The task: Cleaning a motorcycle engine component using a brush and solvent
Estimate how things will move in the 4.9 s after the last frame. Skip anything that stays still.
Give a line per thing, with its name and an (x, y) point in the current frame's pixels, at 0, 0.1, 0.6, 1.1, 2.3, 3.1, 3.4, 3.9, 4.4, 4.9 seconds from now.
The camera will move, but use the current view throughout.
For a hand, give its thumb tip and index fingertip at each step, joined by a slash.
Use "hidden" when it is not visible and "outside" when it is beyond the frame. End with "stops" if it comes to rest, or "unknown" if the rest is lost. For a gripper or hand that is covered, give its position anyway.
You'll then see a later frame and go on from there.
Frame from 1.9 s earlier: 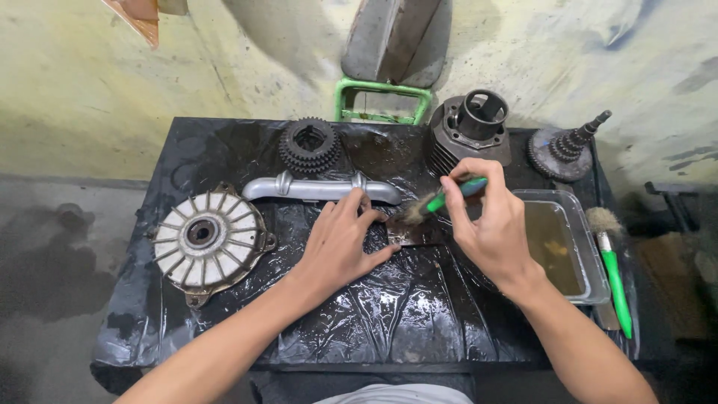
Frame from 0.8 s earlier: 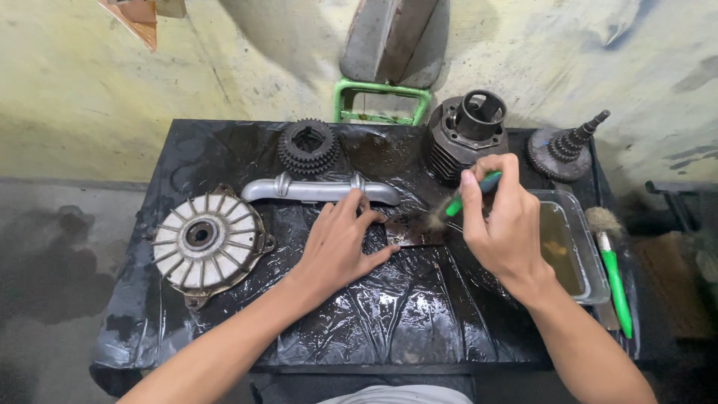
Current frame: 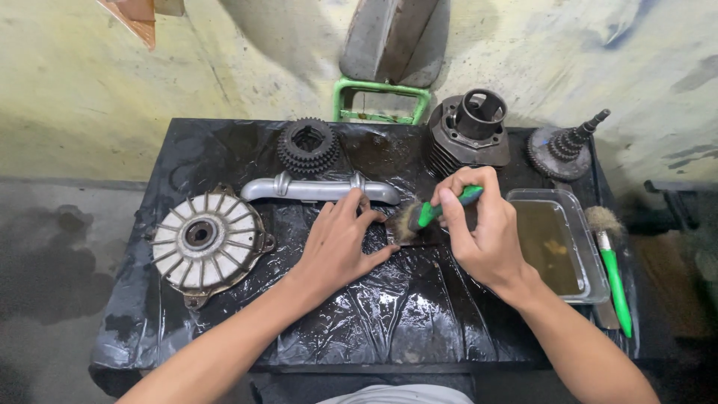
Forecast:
flat paintbrush with green and black handle: (433, 211) (443, 219) (470, 201) (492, 199) (413, 232) (428, 232) (424, 232) (424, 227) (446, 222) (420, 229)
small rusty metal plate: (414, 236) (414, 236) (414, 233) (404, 220) (387, 243) (388, 241) (391, 242) stops
left hand: (389, 250)/(380, 224) (389, 250)/(378, 224) (396, 255)/(380, 231) (393, 219)/(384, 209) (370, 261)/(361, 227) (374, 262)/(363, 227) (380, 262)/(371, 225) stops
right hand: (446, 190)/(455, 199) (452, 191)/(460, 201) (495, 178)/(500, 191) (531, 188)/(545, 194) (423, 219)/(427, 222) (433, 216)/(433, 214) (430, 215)/(429, 213) (434, 210)/(431, 205) (456, 199)/(452, 192) (430, 208)/(426, 200)

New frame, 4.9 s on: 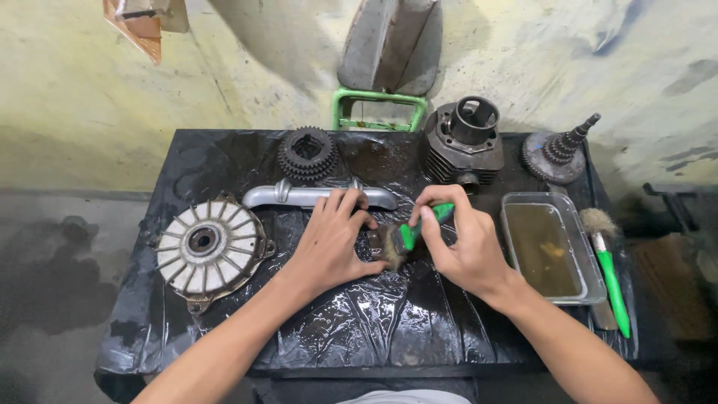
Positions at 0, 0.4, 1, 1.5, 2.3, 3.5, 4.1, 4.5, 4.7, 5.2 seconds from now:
flat paintbrush with green and black handle: (415, 231) (455, 204) (513, 185) (536, 181) (535, 186) (504, 194) (508, 195) (522, 191) (499, 203) (457, 221)
small rusty metal plate: (393, 241) (396, 240) (395, 224) (412, 204) (421, 206) stops
round ribbed silver engine cover: (209, 249) (209, 249) (209, 249) (209, 249) (209, 249) (216, 243) (237, 246) (367, 274) (389, 273) (392, 276)
left hand: (380, 267)/(367, 232) (383, 261)/(370, 224) (390, 232)/(384, 229) (406, 183)/(402, 190) (403, 234)/(397, 192) (246, 293)/(201, 246) (272, 308)/(224, 248) (399, 344)/(355, 272) (412, 344)/(379, 278) (435, 334)/(390, 263)
right hand: (424, 210)/(419, 203) (468, 186)/(464, 178) (545, 163)/(545, 162) (580, 155)/(577, 154) (575, 166)/(571, 166) (537, 177)/(543, 174) (543, 177)/(548, 173) (554, 173)/(560, 168) (533, 174)/(534, 165) (473, 182)/(466, 180)

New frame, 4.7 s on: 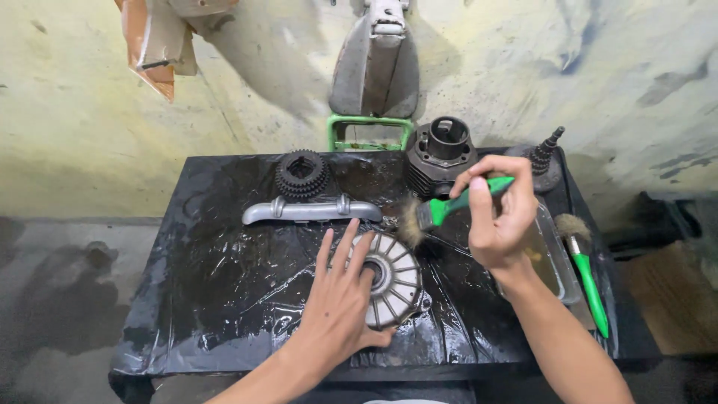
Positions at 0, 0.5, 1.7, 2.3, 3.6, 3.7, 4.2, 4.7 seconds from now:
flat paintbrush with green and black handle: (452, 205) (419, 223) (401, 216) (407, 206) (391, 212) (392, 204) (382, 203) (374, 207)
left hand: (394, 343)/(362, 281) (405, 326)/(368, 266) (351, 197)/(343, 202) (345, 196)/(345, 194) (344, 195)/(348, 190) (347, 196)/(349, 190) (274, 162)/(290, 138) (286, 167)/(301, 149)
right hand: (478, 179)/(479, 171) (431, 189)/(426, 187) (420, 184)/(414, 174) (422, 179)/(420, 173) (412, 189)/(411, 185) (413, 189)/(411, 184) (404, 185)/(401, 184) (398, 187)/(394, 187)

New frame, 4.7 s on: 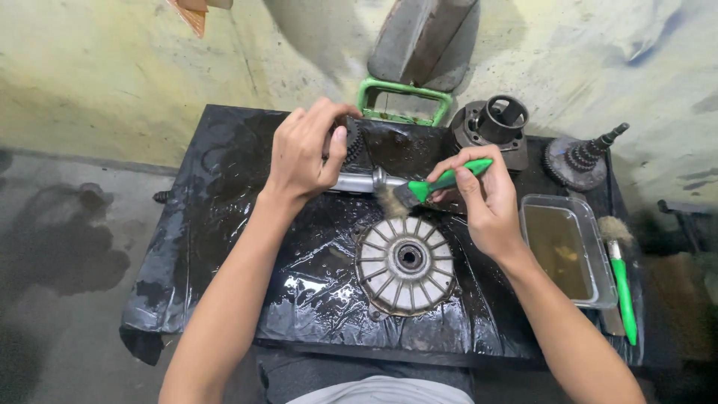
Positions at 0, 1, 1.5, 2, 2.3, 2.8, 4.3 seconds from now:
flat paintbrush with green and black handle: (432, 185) (434, 202) (414, 210) (413, 208) (409, 214) (414, 214) (396, 243)
left hand: (345, 128)/(360, 109) (369, 141)/(382, 128) (369, 145)/(380, 130) (372, 145)/(383, 130) (372, 147)/(383, 133) (371, 148)/(383, 133) (383, 156)/(376, 160)
right hand: (465, 166)/(458, 165) (476, 180)/(465, 179) (453, 189)/(447, 189) (452, 190)/(445, 189) (446, 195)/(439, 195) (450, 196)/(443, 198) (427, 227)/(414, 232)

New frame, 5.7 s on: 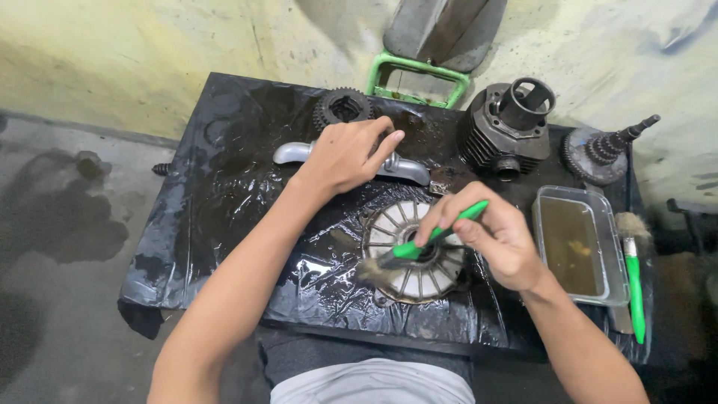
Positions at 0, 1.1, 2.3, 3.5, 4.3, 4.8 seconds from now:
flat paintbrush with green and black handle: (417, 246) (420, 248) (436, 259) (454, 245) (466, 236) (480, 232)
right hand: (456, 222)/(438, 230) (456, 223)/(437, 231) (462, 236)/(448, 246) (490, 221)/(472, 231) (502, 211)/(486, 221) (519, 209)/(498, 219)

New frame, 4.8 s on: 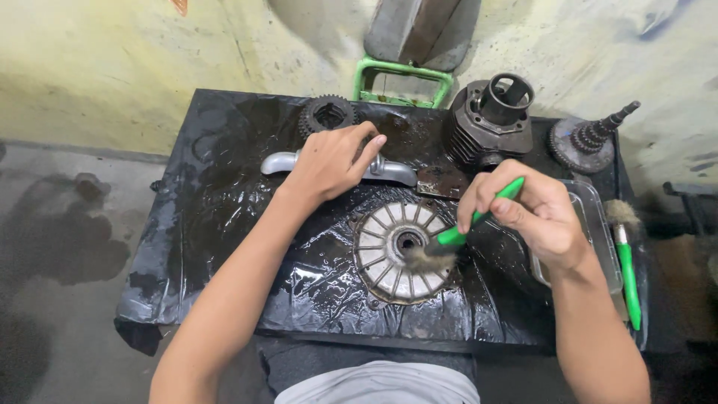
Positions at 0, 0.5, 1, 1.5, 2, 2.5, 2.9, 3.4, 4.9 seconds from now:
flat paintbrush with green and black handle: (460, 230) (476, 229) (474, 228) (499, 219) (500, 208) (483, 211) (480, 206) (482, 200) (475, 183)
right hand: (495, 206)/(478, 216) (483, 201)/(470, 211) (474, 203)/(460, 215) (508, 187)/(494, 200) (506, 183)/(489, 180) (490, 183)/(477, 182) (506, 181)/(489, 180) (508, 178)/(492, 179) (521, 155)/(514, 154)

